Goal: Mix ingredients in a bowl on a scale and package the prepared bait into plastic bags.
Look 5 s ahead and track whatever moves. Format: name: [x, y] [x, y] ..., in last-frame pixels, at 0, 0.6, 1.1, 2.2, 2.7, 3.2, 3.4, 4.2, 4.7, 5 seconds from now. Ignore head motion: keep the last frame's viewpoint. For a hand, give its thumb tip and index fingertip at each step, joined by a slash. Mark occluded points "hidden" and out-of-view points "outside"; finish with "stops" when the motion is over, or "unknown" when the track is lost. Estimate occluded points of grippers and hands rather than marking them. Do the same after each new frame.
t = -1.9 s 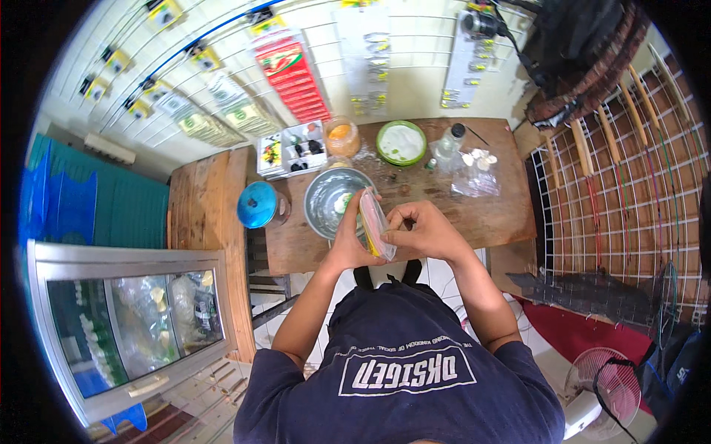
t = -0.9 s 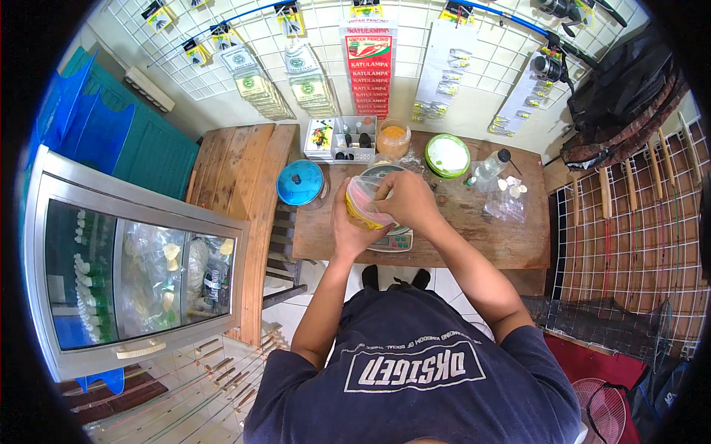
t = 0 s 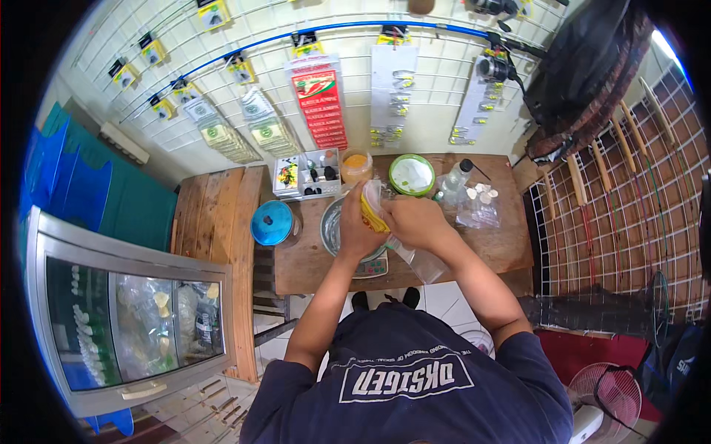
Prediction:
yellow-labelled pack of plastic bags: [374, 211] [491, 209] [517, 245] stops
clear plastic bag: [420, 260] hidden hidden [399, 204] [341, 217] [341, 235] [339, 240] [344, 232] [340, 235] [325, 245]
green plastic spatula: [382, 230] [382, 230] [382, 230] [382, 230] [382, 230] [382, 230] [382, 230] [382, 230] [370, 229] [363, 228]
left hand: [391, 218]/[363, 180] [476, 230]/[493, 184] [476, 276]/[482, 255] [402, 219]/[402, 221] [328, 221]/[337, 226] [329, 229]/[328, 234] [330, 232]/[328, 236] [338, 240]/[332, 227] [342, 240]/[332, 216] [343, 246]/[315, 228]
right hand: [386, 215]/[391, 208] [494, 216]/[497, 214] [518, 255]/[516, 256] [410, 218]/[408, 210] [335, 233]/[340, 232] [336, 229]/[341, 228] [342, 225]/[347, 225] [340, 236]/[346, 230] [335, 247]/[342, 230] [361, 227]/[373, 221]

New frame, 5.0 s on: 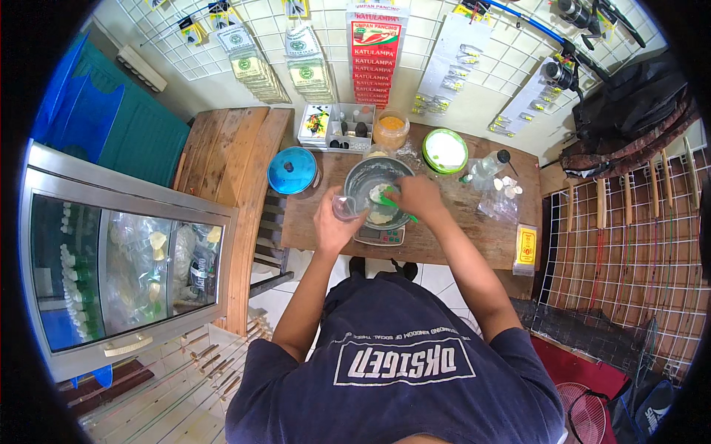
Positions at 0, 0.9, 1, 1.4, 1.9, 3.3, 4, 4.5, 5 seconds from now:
clear plastic bag: [347, 209] [363, 239] [363, 239] [363, 235] [352, 221] [354, 226] [351, 226] [339, 213] [362, 184]
green plastic spatula: [390, 199] [392, 205] [389, 205] [378, 203] [372, 196] [375, 194] [373, 194] [383, 189] [397, 166]
left hand: [365, 213]/[339, 189] [377, 231]/[360, 223] [376, 229]/[361, 223] [377, 228]/[362, 224] [363, 211]/[352, 206] [367, 218]/[354, 213] [365, 221]/[353, 215] [356, 217]/[335, 202] [376, 194]/[351, 170]
right hand: [387, 196]/[399, 192] [406, 207]/[408, 211] [403, 210]/[406, 213] [387, 209]/[390, 211] [384, 205]/[385, 206] [389, 198]/[388, 196] [391, 194]/[387, 191] [402, 192]/[398, 188] [421, 169]/[416, 165]

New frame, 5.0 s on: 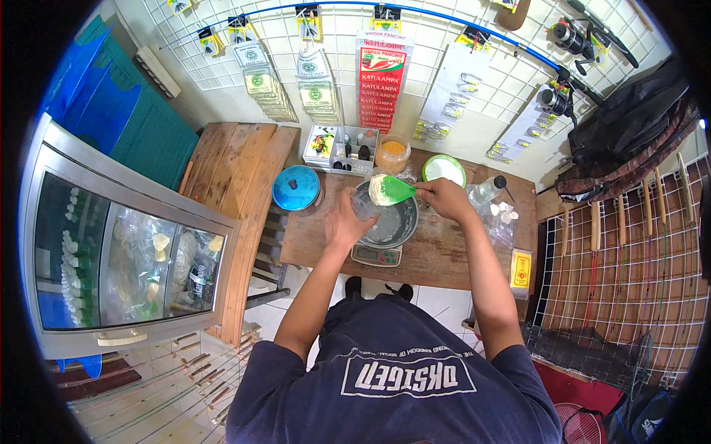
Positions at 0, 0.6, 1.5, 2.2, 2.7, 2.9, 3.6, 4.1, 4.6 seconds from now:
clear plastic bag: [362, 205] [380, 196] [375, 200] [362, 191] [375, 188] [380, 188] [393, 180] [399, 179] [416, 177]
green plastic spatula: [397, 189] [400, 186] [427, 179] [383, 219] stops
left hand: [375, 216]/[352, 192] [395, 204]/[371, 178] [394, 203]/[364, 181] [386, 186]/[341, 165] [388, 209]/[388, 194] [389, 214]/[389, 204] [394, 170]/[398, 166] [402, 171]/[403, 165] [411, 168]/[410, 164]
right hand: [419, 193]/[415, 189] [423, 191]/[425, 194] [447, 190]/[452, 191] [380, 206]/[375, 189] [389, 175]/[387, 172] [396, 173]/[395, 172] [404, 172]/[409, 167] [415, 170]/[416, 164] [432, 169]/[434, 165]

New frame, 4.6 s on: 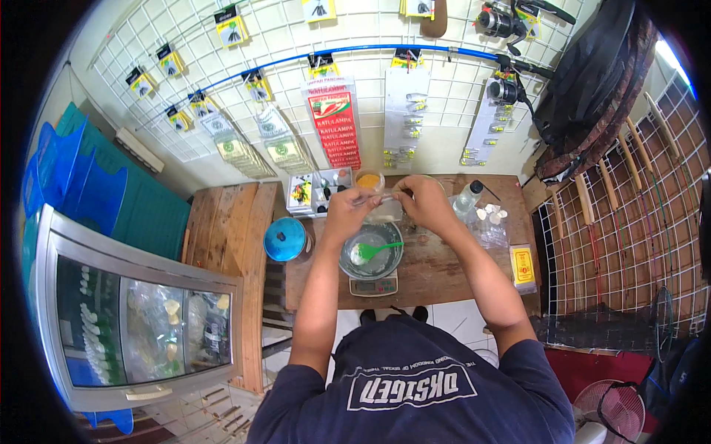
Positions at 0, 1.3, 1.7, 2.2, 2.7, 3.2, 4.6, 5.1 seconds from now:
clear plastic bag: [384, 208] [444, 219] [472, 231] [488, 251] [484, 243] [485, 231] stops
left hand: [378, 200]/[377, 197] [432, 230]/[432, 226] [455, 227]/[451, 224] [480, 233]/[476, 233] [480, 228]/[473, 223] [478, 232]/[467, 221] [348, 225]/[345, 221] [335, 246]/[341, 247]
right hand: [397, 196]/[399, 191] [456, 216]/[458, 214] [481, 238]/[482, 236] [487, 234]/[486, 235] [489, 230]/[487, 231] [487, 233]/[494, 223] [383, 242]/[386, 235] [379, 246]/[374, 243]

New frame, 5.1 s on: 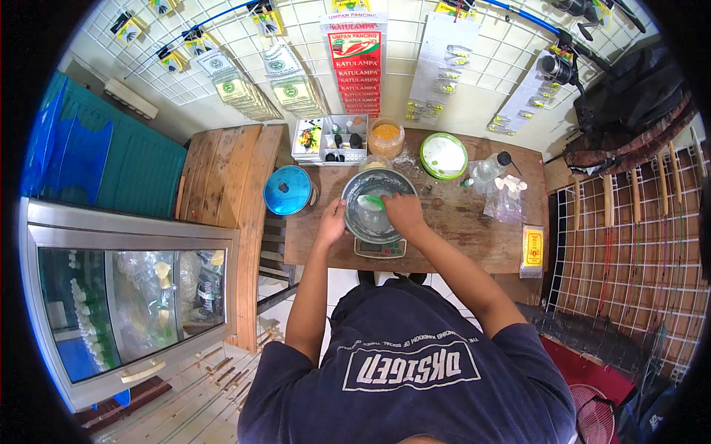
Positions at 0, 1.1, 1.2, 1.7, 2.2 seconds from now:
green plastic spatula: [374, 201] [381, 197] [376, 203] [386, 204] [425, 164]
right hand: [391, 205]/[385, 200] [399, 211]/[399, 203] [394, 213]/[391, 206] [402, 211]/[399, 204] [438, 177]/[439, 169]

